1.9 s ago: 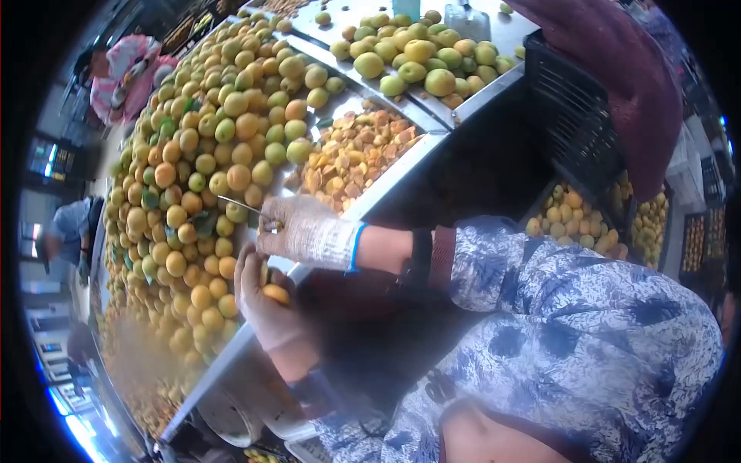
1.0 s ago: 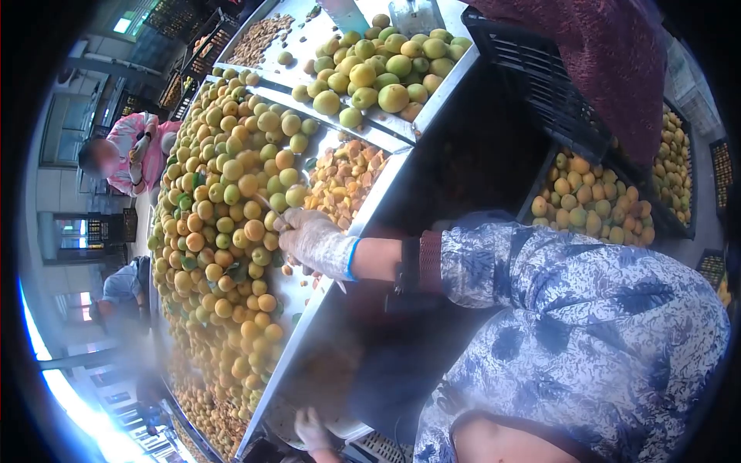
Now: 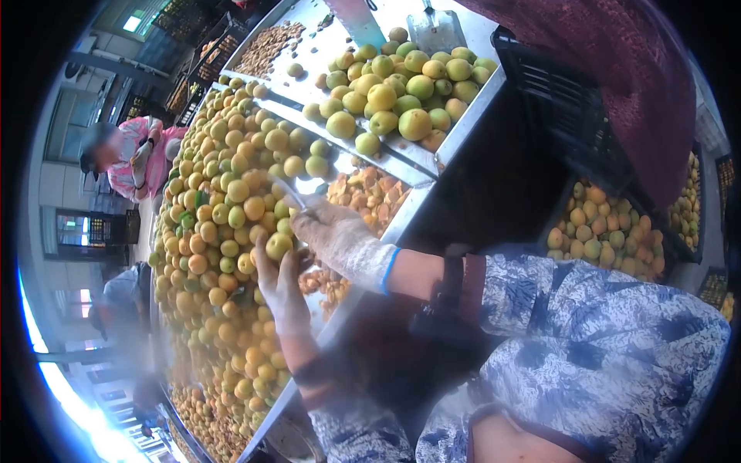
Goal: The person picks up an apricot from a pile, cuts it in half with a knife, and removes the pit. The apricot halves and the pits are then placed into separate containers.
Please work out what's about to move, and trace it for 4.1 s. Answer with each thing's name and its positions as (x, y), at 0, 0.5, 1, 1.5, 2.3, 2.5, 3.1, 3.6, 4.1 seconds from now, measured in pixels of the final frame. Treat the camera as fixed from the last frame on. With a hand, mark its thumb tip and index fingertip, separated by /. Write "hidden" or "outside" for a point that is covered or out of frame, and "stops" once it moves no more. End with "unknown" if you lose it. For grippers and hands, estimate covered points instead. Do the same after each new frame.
red-handled curved knife: (301, 205) (291, 344) (293, 345) (305, 348) (307, 361) (309, 365) (301, 357) stops
yellow-green apricot: (279, 245) (300, 352) (297, 359) (308, 361) (290, 367) (291, 370) (286, 365) stops
left hand: (293, 255)/(275, 234) (275, 365)/(288, 335) (266, 363)/(292, 341) (281, 361)/(298, 340) (262, 371)/(286, 353) (263, 372)/(290, 358) (269, 379)/(283, 348) (266, 378)/(283, 347) (267, 376)/(282, 341)
right hand: (295, 221)/(292, 210) (311, 351)/(284, 320) (310, 351)/(285, 325) (322, 356)/(308, 331) (318, 371)/(301, 331) (319, 375)/(310, 346) (311, 368)/(301, 336) stops

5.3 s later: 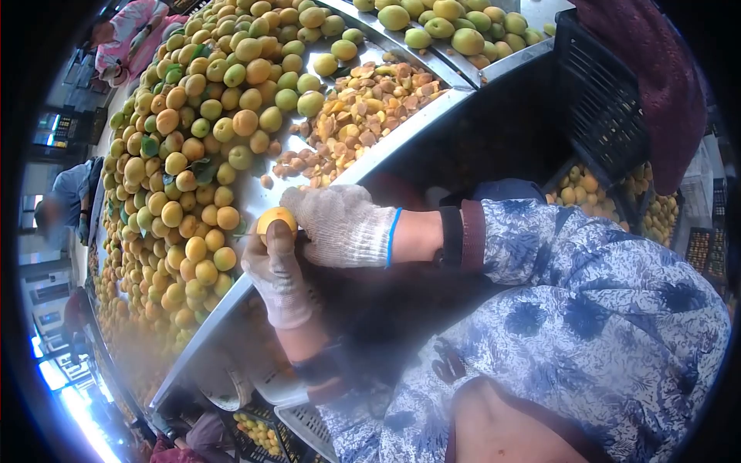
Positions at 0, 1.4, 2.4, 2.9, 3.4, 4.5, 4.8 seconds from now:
red-handled curved knife: (295, 233) (328, 114) (300, 124) (325, 136) (341, 117) (363, 100) (372, 91)
yellow-green apricot: (277, 223) (292, 231) (344, 253) (338, 254) (304, 241) (283, 225) (314, 168)
left hand: (271, 219)/(280, 214) (242, 219)/(286, 199) (275, 206)/(327, 204) (287, 217)/(331, 219) (250, 222)/(305, 216) (258, 199)/(271, 203) (330, 172)/(304, 154)
right hand: (305, 239)/(296, 209) (287, 100)/(296, 123) (257, 146)/(260, 167) (291, 109)/(298, 146) (318, 74)/(323, 102) (363, 47)/(360, 61) (368, 47)/(366, 55)

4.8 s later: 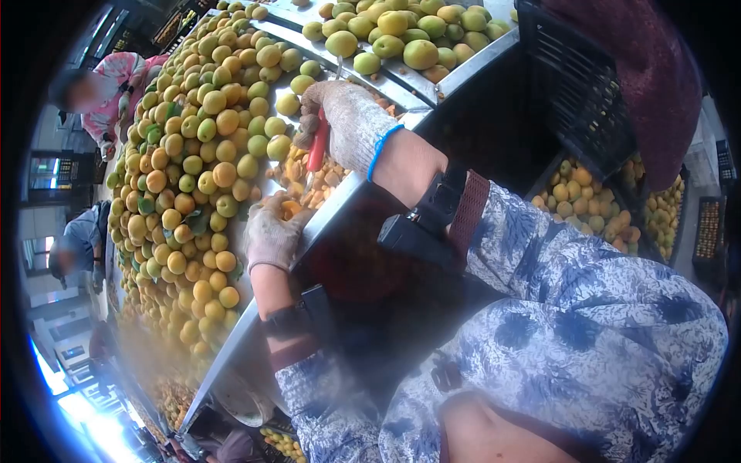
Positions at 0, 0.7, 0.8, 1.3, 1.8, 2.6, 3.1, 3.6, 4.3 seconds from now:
red-handled curved knife: (318, 139) (320, 164) (317, 168) (322, 172) (318, 167) (300, 175) (248, 216) (256, 235) (259, 250)
yellow-green apricot: (289, 211) (249, 413) (270, 429) (328, 425) hidden hidden hidden hidden hidden
orange apricot: (226, 260) hidden hidden hidden hidden (231, 260) (235, 261) (252, 265) (256, 269)
left hand: (304, 214)/(279, 198) (252, 408)/(245, 405) (273, 420)/(269, 418) (321, 421)/(321, 419) (286, 417)/(284, 412) (240, 256)/(220, 251) (216, 277)/(222, 243) (227, 264)/(247, 232) (233, 269)/(252, 245)
right hand: (306, 95)/(305, 104) (306, 121)/(305, 129) (301, 131)/(301, 140) (293, 148)/(294, 151) (295, 147)/(294, 154) (273, 153)/(276, 159) (254, 236)/(253, 225) (271, 254)/(257, 218) (279, 267)/(272, 233)

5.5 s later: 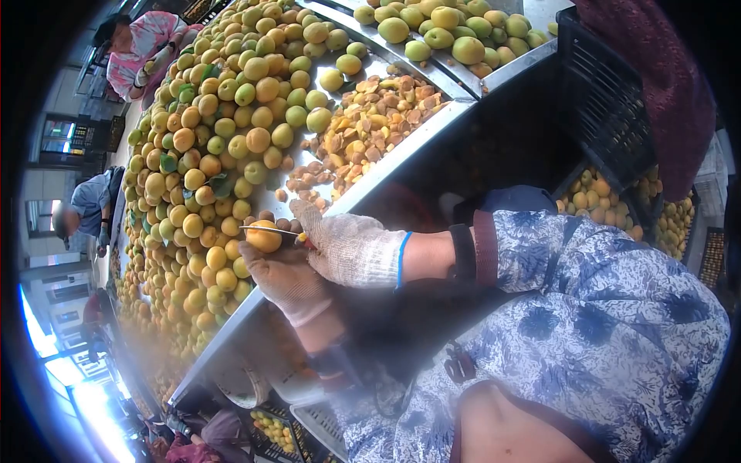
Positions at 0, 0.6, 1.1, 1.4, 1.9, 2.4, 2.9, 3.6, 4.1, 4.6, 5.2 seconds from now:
red-handled curved knife: (292, 235) (285, 235) (292, 240) (293, 229) (315, 235) (313, 229) (306, 196) (306, 182) (358, 109) (323, 146) (353, 154)
orange apricot: (263, 236) (261, 235) (266, 238) (274, 226) (298, 224) (303, 231) (293, 220) (292, 257) (340, 231) (344, 236) (349, 241)
left hand: (239, 249)/(260, 217) (247, 244)/(267, 218) (242, 244)/(267, 222) (261, 229)/(277, 212) (302, 217)/(300, 206) (306, 225)/(303, 215) (284, 224)/(296, 202) (275, 236)/(282, 221) (288, 209)/(340, 210) (365, 214)/(332, 205) (294, 218)/(341, 210)
right hand: (314, 252)/(303, 211) (307, 251)/(300, 219) (322, 248)/(305, 209) (315, 239)/(307, 207) (324, 236)/(316, 206) (328, 245)/(329, 241) (310, 223)/(298, 207) (294, 219)/(275, 204) (324, 86)/(311, 112) (286, 168)/(288, 171) (340, 100)/(338, 125)

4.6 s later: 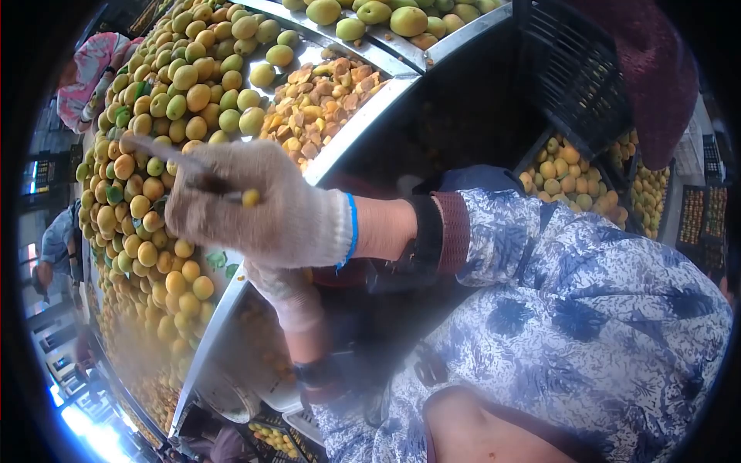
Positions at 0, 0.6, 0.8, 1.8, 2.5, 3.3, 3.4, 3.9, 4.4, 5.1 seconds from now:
red-handled curved knife: (214, 176) (272, 164) (278, 166) (301, 207) (285, 131) (225, 168) (224, 196) (217, 216) (227, 241) (212, 221)
orange apricot: (280, 255) (286, 261) (261, 261) (309, 412) hidden hidden hidden hidden hidden hidden
yellow-orange apricot: hidden hidden hidden hidden hidden (209, 228) (213, 246) (218, 249) (218, 251) (219, 262)
left hand: (297, 228)/(267, 219) (223, 247)/(273, 226) (209, 253)/(258, 232) (282, 413)/(289, 412) (177, 256)/(177, 247) (215, 228)/(206, 212) (213, 246)/(209, 224) (194, 254)/(217, 220) (190, 262)/(214, 225) (187, 268)/(212, 227)
right hand: (176, 216)/(183, 215) (249, 104)/(250, 135) (254, 107)/(258, 131) (239, 171)/(246, 183) (258, 105)/(261, 114) (222, 184)/(233, 190) (229, 215)/(241, 209) (232, 232)/(222, 203) (247, 258)/(238, 227) (220, 240)/(223, 215)

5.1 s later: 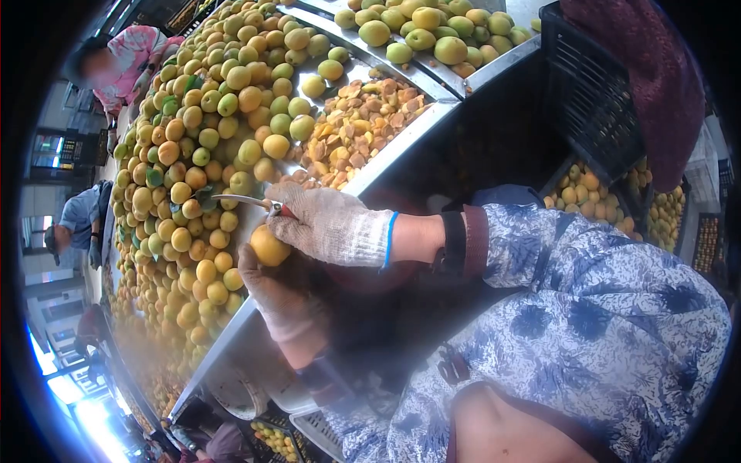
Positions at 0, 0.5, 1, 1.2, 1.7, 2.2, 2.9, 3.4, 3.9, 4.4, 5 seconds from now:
red-handled curved knife: (270, 206) (278, 232) (277, 230) (277, 234) (282, 248) (278, 248) (281, 262) (278, 263) (282, 263) (295, 242) (312, 218)
yellow-orange apricot: (270, 245) (267, 247) (271, 247) (269, 253) (252, 251) (254, 252) (248, 260) (256, 258) (248, 259) (286, 241) (276, 245)
left hand: (238, 246)/(266, 214) (234, 249)/(262, 219) (238, 252)/(261, 225) (236, 253)/(263, 230) (223, 267)/(253, 233) (226, 264)/(258, 234) (221, 272)/(253, 248) (233, 266)/(256, 238) (224, 269)/(253, 243) (301, 234)/(288, 227) (269, 246)/(262, 216)
right hand: (277, 223)/(279, 204) (298, 245)/(287, 213) (296, 244)/(292, 211) (294, 254)/(289, 227) (292, 265)/(293, 219) (287, 263)/(292, 227) (294, 269)/(290, 232) (293, 271)/(284, 229) (302, 270)/(292, 228) (312, 252)/(312, 238) (299, 234)/(300, 241)

